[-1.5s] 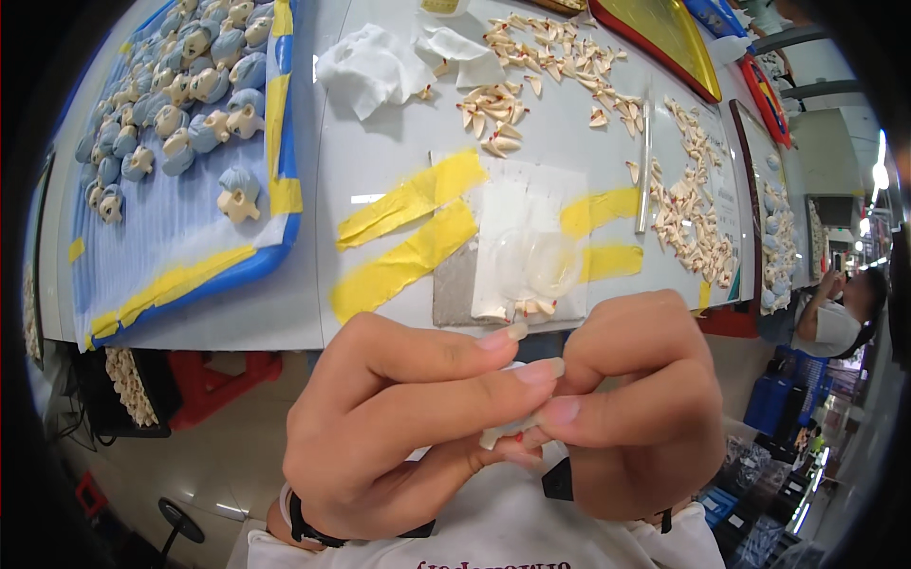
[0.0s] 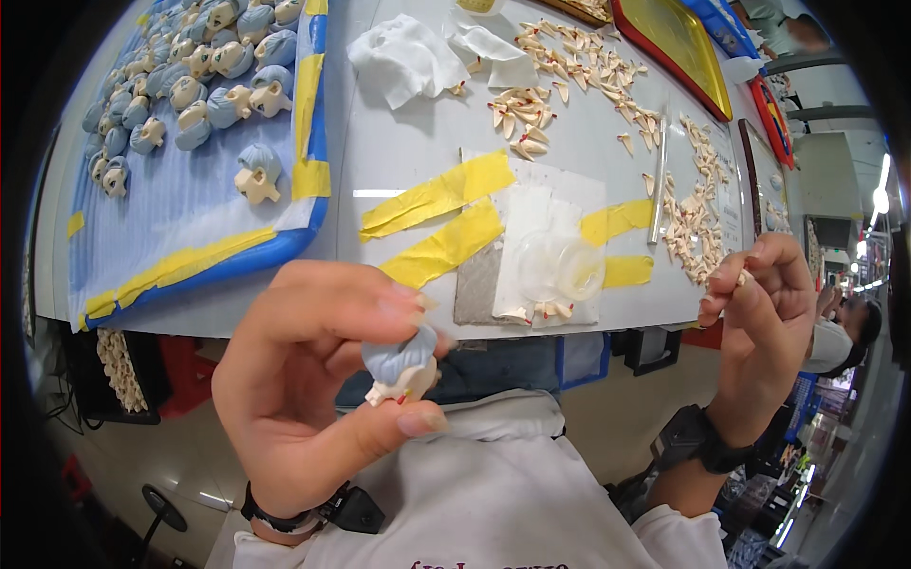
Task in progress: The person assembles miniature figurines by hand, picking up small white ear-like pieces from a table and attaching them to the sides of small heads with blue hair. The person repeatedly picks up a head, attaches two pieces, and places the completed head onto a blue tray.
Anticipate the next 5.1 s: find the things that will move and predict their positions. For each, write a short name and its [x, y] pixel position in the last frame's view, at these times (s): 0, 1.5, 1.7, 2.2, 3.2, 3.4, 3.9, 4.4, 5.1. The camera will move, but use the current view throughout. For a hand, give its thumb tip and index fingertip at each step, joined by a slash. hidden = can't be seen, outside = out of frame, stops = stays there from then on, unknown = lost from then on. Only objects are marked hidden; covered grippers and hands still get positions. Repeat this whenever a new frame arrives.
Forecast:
blue-haired figurine head: [400, 364] [512, 400] [520, 412] [576, 401] hidden hidden hidden hidden hidden
blue-haired figurine head: [258, 174] [258, 174] [258, 174] [258, 174] [258, 174] [250, 140] [192, 164] [365, 345] [458, 363]
small white pointed ear piece: [411, 381] [475, 409] [483, 411] hidden hidden hidden hidden hidden hidden
small white pointed ear piece: [743, 279] [586, 418] [546, 413] hidden hidden hidden hidden hidden hidden
small white pointed ear piece: hidden hidden hidden hidden hidden hidden [746, 234] [756, 290] [593, 273]
left hand: [460, 429]/[378, 310] [544, 462]/[508, 330] [538, 486]/[503, 352] [573, 447]/[568, 388] [212, 188]/[212, 151] [194, 181]/[203, 153] [147, 181]/[165, 164] [330, 419]/[314, 302] [501, 421]/[456, 310]
right hand: [743, 276]/[753, 256] [591, 399]/[631, 409] [579, 397]/[569, 414] [571, 466]/[613, 338] [731, 267]/[734, 258] [735, 259]/[737, 249] [753, 235]/[755, 231] [760, 304]/[759, 285] [619, 265]/[635, 248]

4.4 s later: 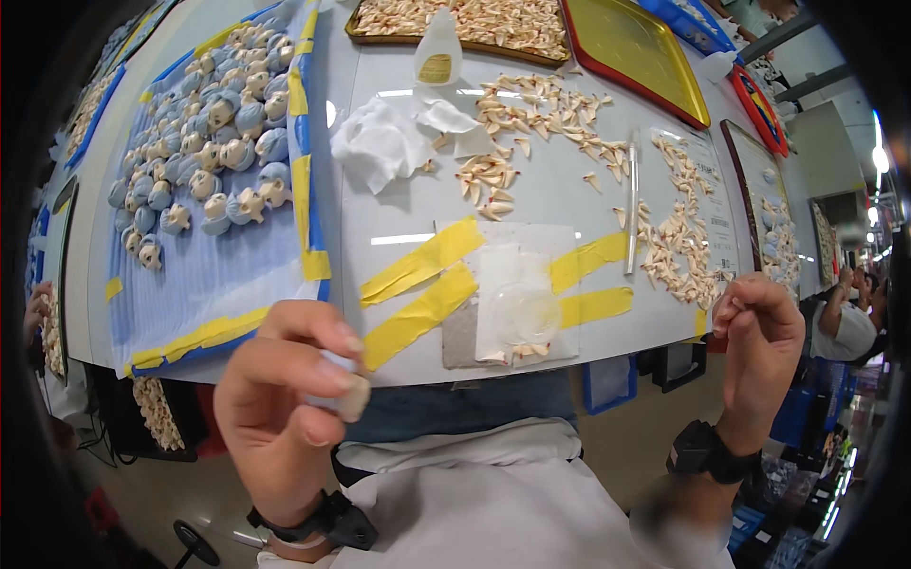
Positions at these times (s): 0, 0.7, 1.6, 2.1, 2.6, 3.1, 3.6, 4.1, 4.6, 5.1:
blue-haired figurine head: [342, 387] [439, 400] [465, 401] [506, 430] [512, 450] [458, 416] [453, 427] [424, 422] [465, 439] [479, 426]
small white pointed ear piece: [735, 300] [556, 313] [635, 357] [535, 465] [520, 454] [473, 424] [468, 436] [427, 439] hidden hidden
small white pointed ear piece: hidden hidden hidden hidden hidden hidden [551, 167] [650, 256] [564, 311] [549, 420]
left hand: [332, 434]/[324, 358] [466, 441]/[431, 358] [471, 435]/[471, 355] [523, 483]/[501, 402] [514, 457]/[503, 420] [484, 451]/[441, 380] [481, 453]/[449, 389] [465, 469]/[404, 395] [477, 512]/[453, 471] [481, 479]/[444, 392]
right hand: [739, 314]/[739, 294] [580, 303]/[587, 288] [627, 368]/[656, 345] [525, 480]/[567, 442] [525, 433]/[550, 445] [561, 148]/[553, 135] [570, 160]/[568, 148] [667, 271]/[675, 246] [598, 311]/[597, 309] [551, 424]/[574, 408]

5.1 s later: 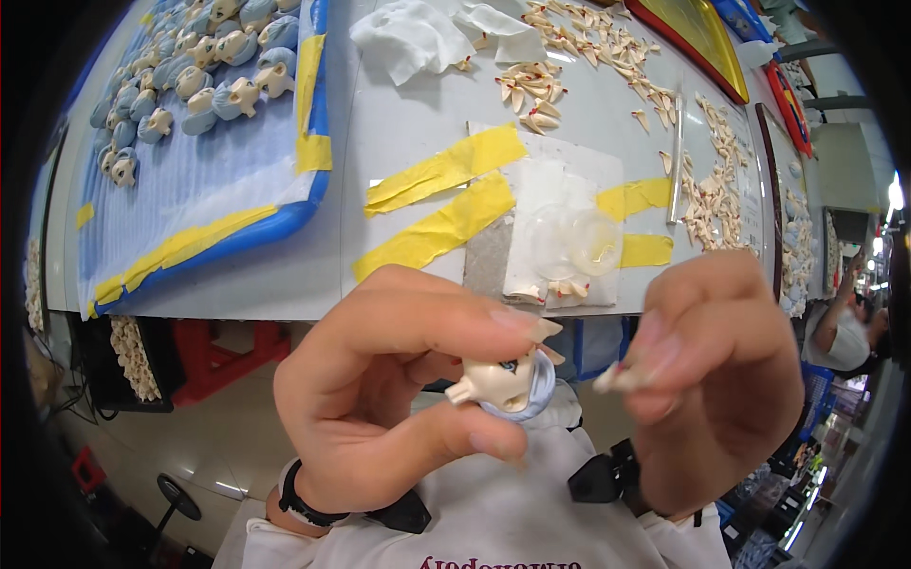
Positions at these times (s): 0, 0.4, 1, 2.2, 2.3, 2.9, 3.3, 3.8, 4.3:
blue-haired figurine head: [508, 383] [514, 421] [622, 371] hidden hidden hidden hidden hidden hidden
blue-haired figurine head: [235, 98] [235, 98] [235, 98] hidden hidden [390, 356] [433, 351] [452, 323] [488, 364]
small white pointed ear piece: [611, 378] [544, 417] hidden hidden hidden hidden hidden hidden hidden
small white pointed ear piece: hidden hidden hidden hidden hidden [659, 234] [606, 239] [708, 302] [671, 363]
left hand: [520, 458]/[473, 332] [538, 489]/[493, 368] [583, 439]/[562, 371] [195, 147]/[199, 121] [189, 144]/[192, 121] [396, 454]/[338, 291] [467, 425]/[416, 285] [448, 355]/[443, 263] [448, 363]/[468, 268]
right hand: [614, 384]/[644, 365] [558, 402]/[575, 420] [626, 414]/[659, 294] [766, 240]/[767, 229] [773, 239]/[772, 226] [682, 247]/[691, 221] [642, 243]/[647, 218] [705, 308]/[745, 274] [667, 382]/[708, 339]

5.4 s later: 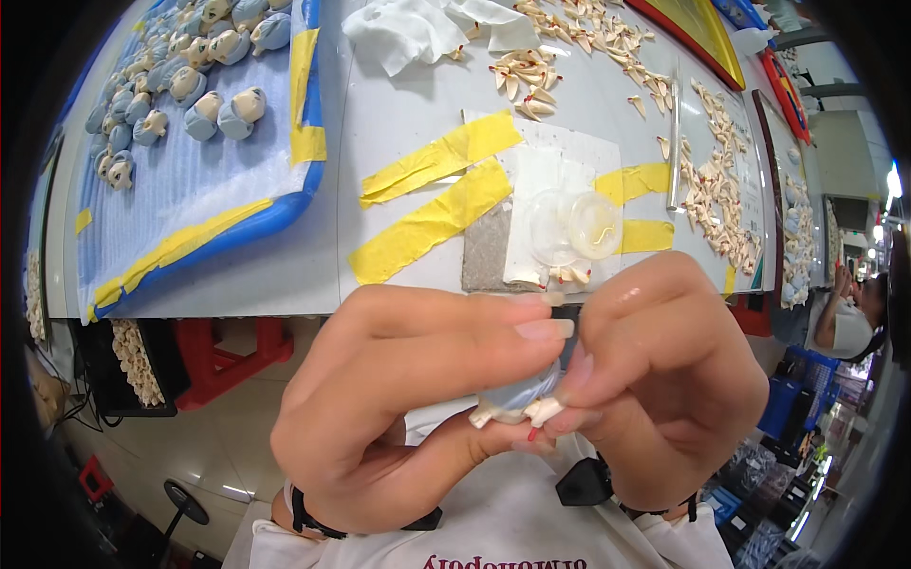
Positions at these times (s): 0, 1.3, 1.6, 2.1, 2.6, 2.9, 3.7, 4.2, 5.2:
blue-haired figurine head: [515, 394] [413, 332] [449, 343] [498, 384] [490, 364] [478, 357] [443, 378] [482, 368] [504, 384]
small white pointed ear piece: [542, 413] [432, 344] [414, 344] [464, 390] [466, 372] [457, 369] [402, 373] [436, 357] [462, 390]
small white pointed ear piece: hidden [658, 106] [765, 250] hidden hidden hidden [665, 225] [611, 232] [544, 377]
left hand: [523, 425]/[515, 343] [499, 431]/[406, 265] [524, 426]/[444, 279] [531, 424]/[509, 342] [530, 404]/[494, 320] [537, 454]/[476, 310] [497, 428]/[444, 324] [521, 451]/[480, 321] [531, 450]/[478, 327]
right hand: [546, 407]/[588, 386] [673, 111]/[680, 101] [776, 253]/[772, 237] [762, 270]/[759, 248] [764, 244]/[759, 222] [772, 240]/[766, 216] [673, 237]/[693, 218] [646, 251]/[656, 231] [535, 390]/[567, 372]

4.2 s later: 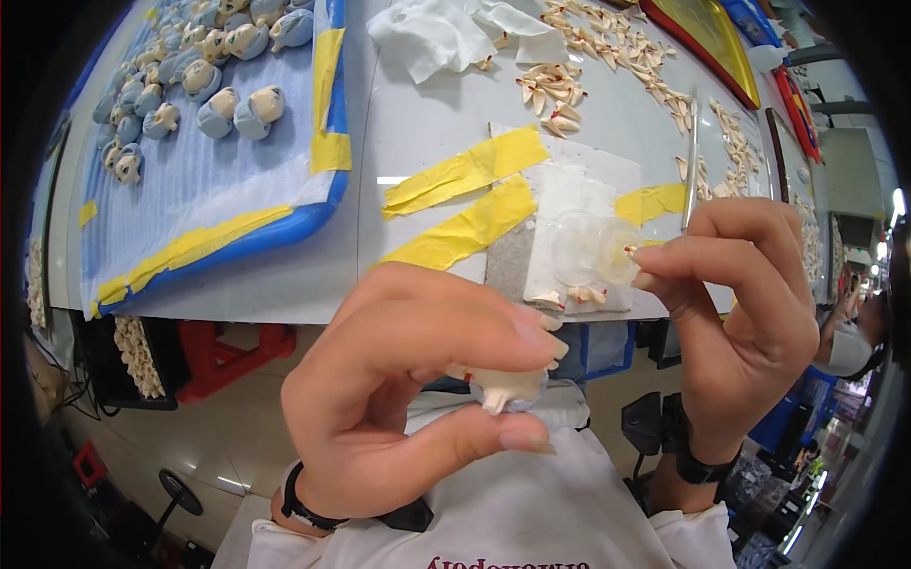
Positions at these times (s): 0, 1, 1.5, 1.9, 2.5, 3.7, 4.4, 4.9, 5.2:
blue-haired figurine head: [507, 387] [527, 403] [746, 340] [801, 273] hidden hidden hidden hidden hidden
blue-haired figurine head: [260, 112] [260, 112] [260, 112] [260, 112] [252, 117] [471, 355] [475, 355] [505, 356] [529, 376]
small white pointed ear piece: [461, 374] [486, 407] hidden hidden hidden hidden hidden hidden hidden
small white pointed ear piece: [632, 253] [564, 396] hidden hidden hidden hidden hidden hidden hidden
small white pointed ear piece: hidden hidden hidden hidden [737, 218] hidden [686, 236] [625, 252] [604, 425]
left hand: [539, 465]/[508, 342] [550, 465]/[505, 346] [590, 434]/[555, 337] [226, 136]/[226, 72] [207, 163]/[219, 109] [495, 410]/[445, 286] [499, 423]/[468, 308] [532, 443]/[497, 298] [555, 460]/[522, 315]
right hand: [664, 273]/[676, 257] [554, 407]/[588, 393] [746, 357]/[769, 262] [798, 280]/[801, 259] [751, 231]/[752, 219] [739, 315]/[738, 311] [689, 240]/[709, 213] [667, 260]/[670, 228] [604, 412]/[661, 394]

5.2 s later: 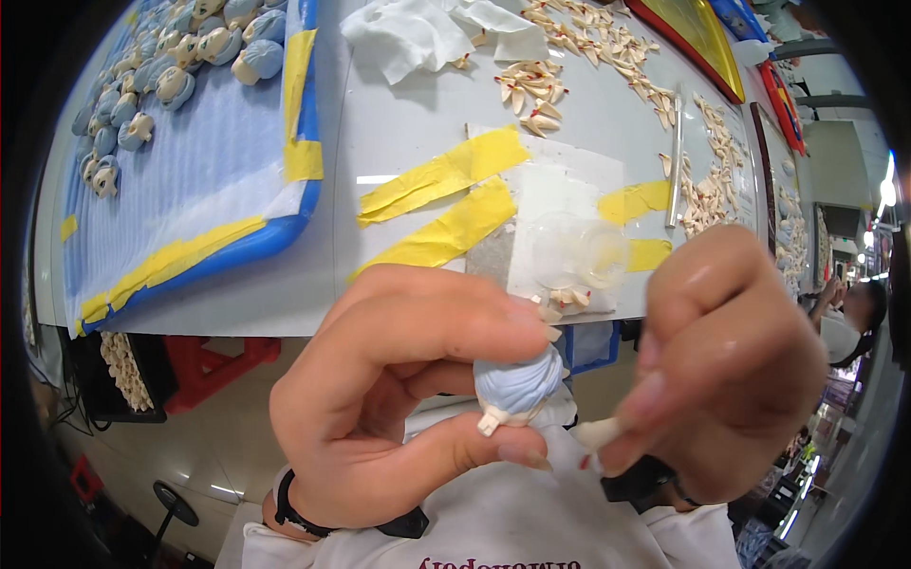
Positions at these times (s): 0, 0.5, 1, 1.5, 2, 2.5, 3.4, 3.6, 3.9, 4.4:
blue-haired figurine head: [517, 384] [538, 399] [397, 351] [397, 347] [473, 388] [468, 390] [439, 364] [453, 365] [467, 377] [481, 392]
small white pointed ear piece: [595, 434] [571, 407] [383, 357] [378, 353] [438, 396] [433, 391] [399, 362] [417, 359] [420, 366] [437, 383]
small white pointed ear piece: hidden hidden hidden hidden hidden hidden [687, 117] [754, 179] [763, 258] [743, 316]
left hand: [546, 470]/[509, 325] [525, 420]/[521, 362] [479, 443]/[363, 275] [477, 434]/[362, 262] [527, 460]/[447, 329] [517, 458]/[441, 335] [477, 419]/[416, 314] [513, 440]/[436, 312] [535, 460]/[452, 325] [544, 466]/[469, 339]
right hand: [594, 420]/[653, 403] [584, 380]/[631, 389] [615, 101]/[608, 80] [711, 136]/[705, 105] [749, 261]/[751, 222] [751, 279]/[747, 253] [711, 123]/[702, 108] [763, 179]/[765, 155] [767, 262]/[772, 246] [755, 321]/[748, 293]

